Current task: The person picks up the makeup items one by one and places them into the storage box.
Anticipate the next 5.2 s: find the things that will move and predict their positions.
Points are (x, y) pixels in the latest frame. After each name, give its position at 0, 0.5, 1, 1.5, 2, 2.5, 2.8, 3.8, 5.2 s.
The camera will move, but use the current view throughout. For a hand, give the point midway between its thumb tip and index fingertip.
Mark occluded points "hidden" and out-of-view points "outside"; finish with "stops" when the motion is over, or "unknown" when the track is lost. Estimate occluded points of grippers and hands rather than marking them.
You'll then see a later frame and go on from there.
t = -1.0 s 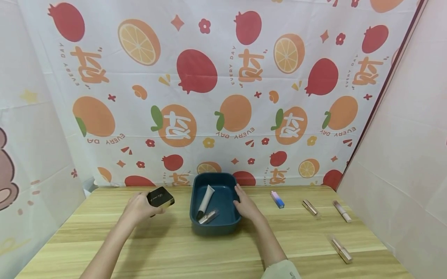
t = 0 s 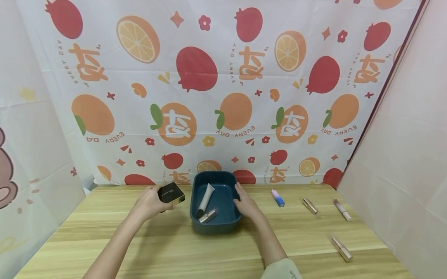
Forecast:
black square compact with gold trim: (171, 194) (180, 194) (190, 193) (198, 191) (205, 195) (209, 197) (212, 201) (219, 197) (223, 200)
left hand: (156, 198) (166, 197) (175, 198) (183, 195) (189, 198) (194, 201) (198, 203) (204, 198) (182, 194)

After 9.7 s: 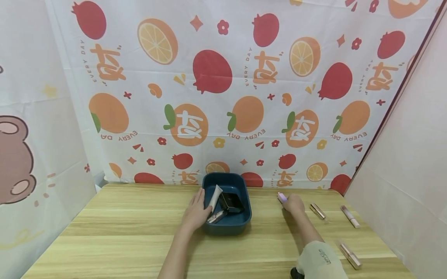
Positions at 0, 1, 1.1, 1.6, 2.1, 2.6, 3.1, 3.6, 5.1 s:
pink and blue lip gloss: (284, 200) (278, 194) (277, 194) (273, 190) (264, 187) (258, 186) (253, 188) (247, 192) (232, 213)
right hand: (274, 207) (265, 200) (265, 200) (263, 196) (254, 192) (248, 190) (243, 193) (238, 197) (224, 214)

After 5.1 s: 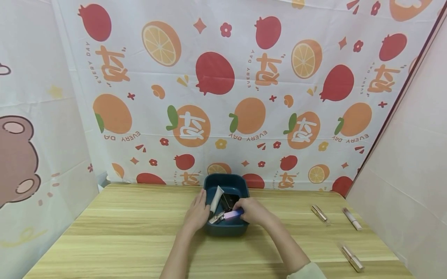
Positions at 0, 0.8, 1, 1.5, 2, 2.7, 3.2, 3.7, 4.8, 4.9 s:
right hand: (226, 215) (224, 217) (224, 215) (225, 214) (225, 211) (232, 202) (242, 199) (253, 201) (281, 204) (282, 204)

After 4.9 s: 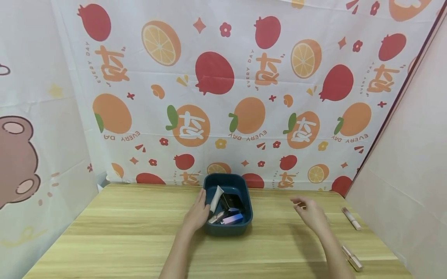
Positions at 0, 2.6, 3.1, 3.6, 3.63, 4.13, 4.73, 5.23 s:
rose gold lipstick: (351, 258) hidden hidden (339, 239) (339, 239) (332, 234) (321, 225) (313, 221)

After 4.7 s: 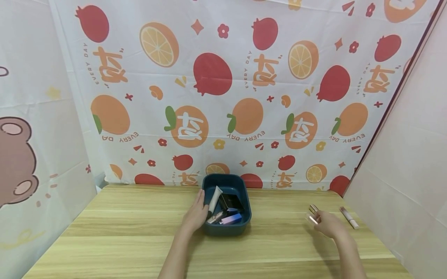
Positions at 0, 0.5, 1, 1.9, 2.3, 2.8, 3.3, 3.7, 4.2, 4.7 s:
rose gold lipstick: (318, 225) (311, 221) (304, 217) (296, 214) (290, 214) (283, 213) (278, 212) (272, 211) (265, 207) (260, 206)
right hand: (304, 226) (296, 223) (290, 219) (282, 216) (276, 215) (270, 215) (264, 214) (257, 213) (250, 209) (244, 207)

